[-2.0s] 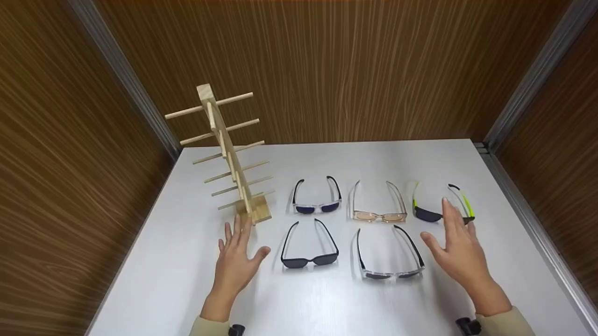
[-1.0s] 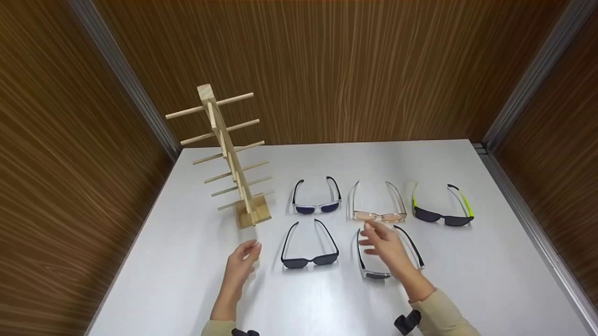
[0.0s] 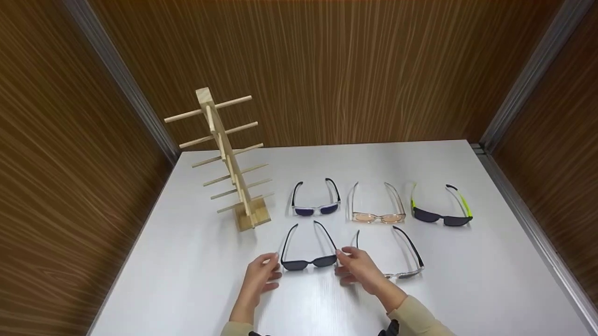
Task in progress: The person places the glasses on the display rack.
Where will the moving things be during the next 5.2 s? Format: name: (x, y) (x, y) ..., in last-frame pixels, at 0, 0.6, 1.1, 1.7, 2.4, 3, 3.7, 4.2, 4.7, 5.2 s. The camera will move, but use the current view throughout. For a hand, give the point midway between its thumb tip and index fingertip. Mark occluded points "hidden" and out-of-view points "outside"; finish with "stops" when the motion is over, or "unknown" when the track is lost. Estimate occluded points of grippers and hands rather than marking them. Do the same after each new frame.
black sunglasses: (309, 262) (308, 263) (307, 263) (301, 263) (291, 260) (278, 258) (263, 252) (256, 241) (254, 232) (252, 223)
left hand: (282, 252) (287, 253) (288, 255) (282, 258) (271, 256) (257, 257) (240, 252) (235, 242) (232, 233) (231, 224)
right hand: (342, 249) (337, 251) (335, 252) (329, 249) (318, 246) (305, 240) (289, 234) (283, 223) (280, 214) (279, 208)

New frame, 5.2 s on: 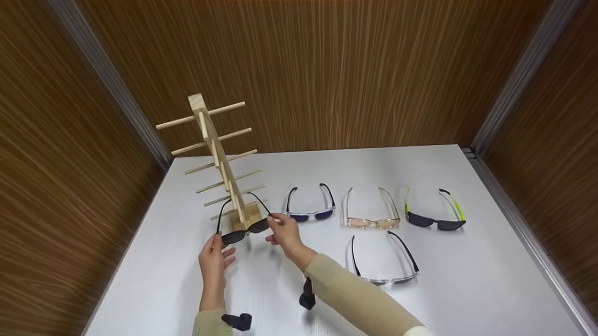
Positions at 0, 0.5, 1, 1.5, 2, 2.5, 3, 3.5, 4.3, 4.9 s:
left hand: (225, 232) (223, 231) (225, 231) (224, 232) (222, 238) (224, 243) (234, 252) (247, 255) (262, 259) (279, 255)
right hand: (274, 214) (273, 213) (275, 214) (275, 216) (279, 224) (285, 227) (292, 234) (298, 238) (314, 244) (336, 245)

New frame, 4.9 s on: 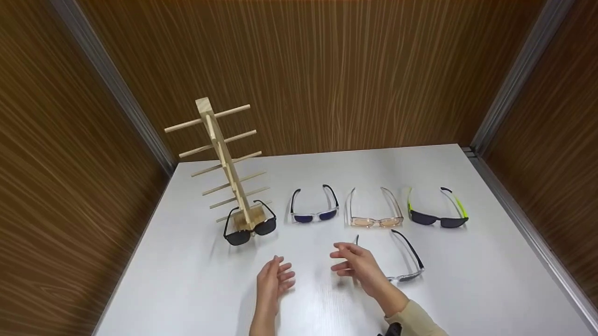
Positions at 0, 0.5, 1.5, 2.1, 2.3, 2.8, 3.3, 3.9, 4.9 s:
clear-framed sunglasses with gray lenses: (394, 278) (394, 278) (394, 278) (394, 278) (394, 278) (394, 278) (392, 276) (389, 276) (373, 271)
left hand: (285, 255) (302, 255) (331, 257) (350, 262) (354, 263) (366, 266) (368, 265) (365, 268) (349, 263)
right hand: (341, 244) (368, 245) (422, 240) (437, 252) (433, 257) (425, 266) (423, 268) (418, 268) (402, 260)

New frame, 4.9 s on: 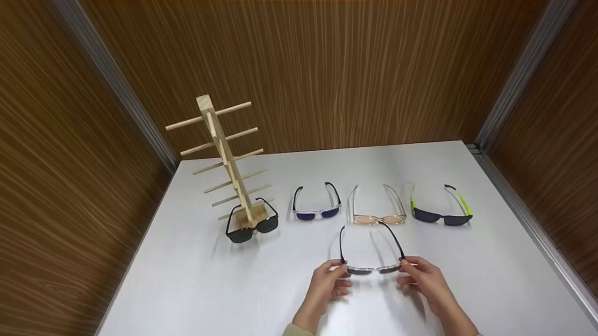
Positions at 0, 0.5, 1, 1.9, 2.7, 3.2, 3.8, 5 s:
clear-framed sunglasses with gray lenses: (376, 269) (366, 265) (358, 259) (340, 253) (323, 244) (310, 238) (292, 234) (258, 228)
left hand: (351, 261) (342, 257) (333, 252) (316, 249) (298, 243) (285, 240) (267, 238) (236, 229)
right hand: (405, 258) (396, 253) (387, 246) (369, 240) (352, 229) (338, 220) (320, 216) (289, 211)

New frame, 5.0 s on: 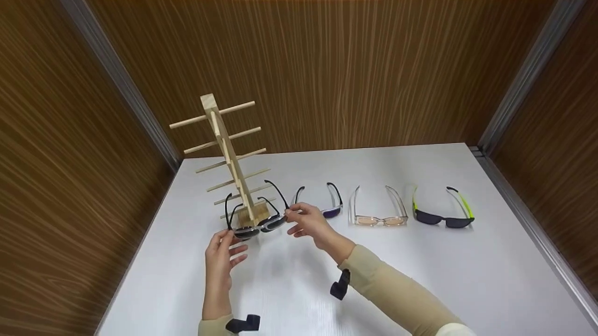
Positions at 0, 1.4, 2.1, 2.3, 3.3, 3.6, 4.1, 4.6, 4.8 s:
clear-framed sunglasses with gray lenses: (260, 227) (252, 217) stops
left hand: (238, 228) (229, 217) (228, 219) (228, 221) (242, 233) (249, 235) (263, 240) (275, 240) (279, 240)
right hand: (291, 210) (280, 202) (281, 202) (282, 203) (299, 221) (306, 224) (321, 231) (332, 233) (336, 232)

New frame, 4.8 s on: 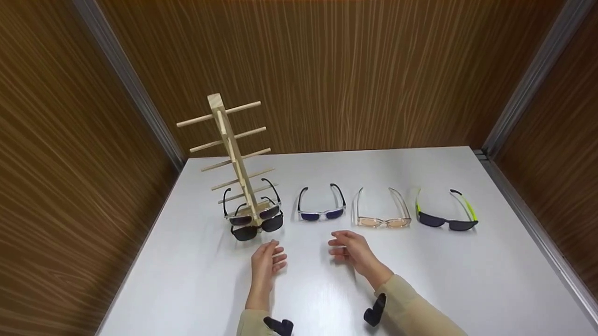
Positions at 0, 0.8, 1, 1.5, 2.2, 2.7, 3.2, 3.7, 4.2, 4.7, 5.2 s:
clear-framed sunglasses with blue lenses: (322, 213) (322, 213) (322, 213) (322, 213) (323, 214) (322, 213) (322, 215) (326, 217) (328, 217) (332, 223) (334, 225)
left hand: (282, 239) (302, 224) (304, 222) (306, 217) (305, 212) (309, 210) (309, 211) (312, 212) (313, 213) (316, 219) (316, 223)
right hand: (339, 233) (351, 220) (352, 217) (352, 212) (350, 208) (345, 206) (344, 208) (346, 209) (349, 209) (353, 214) (356, 215)

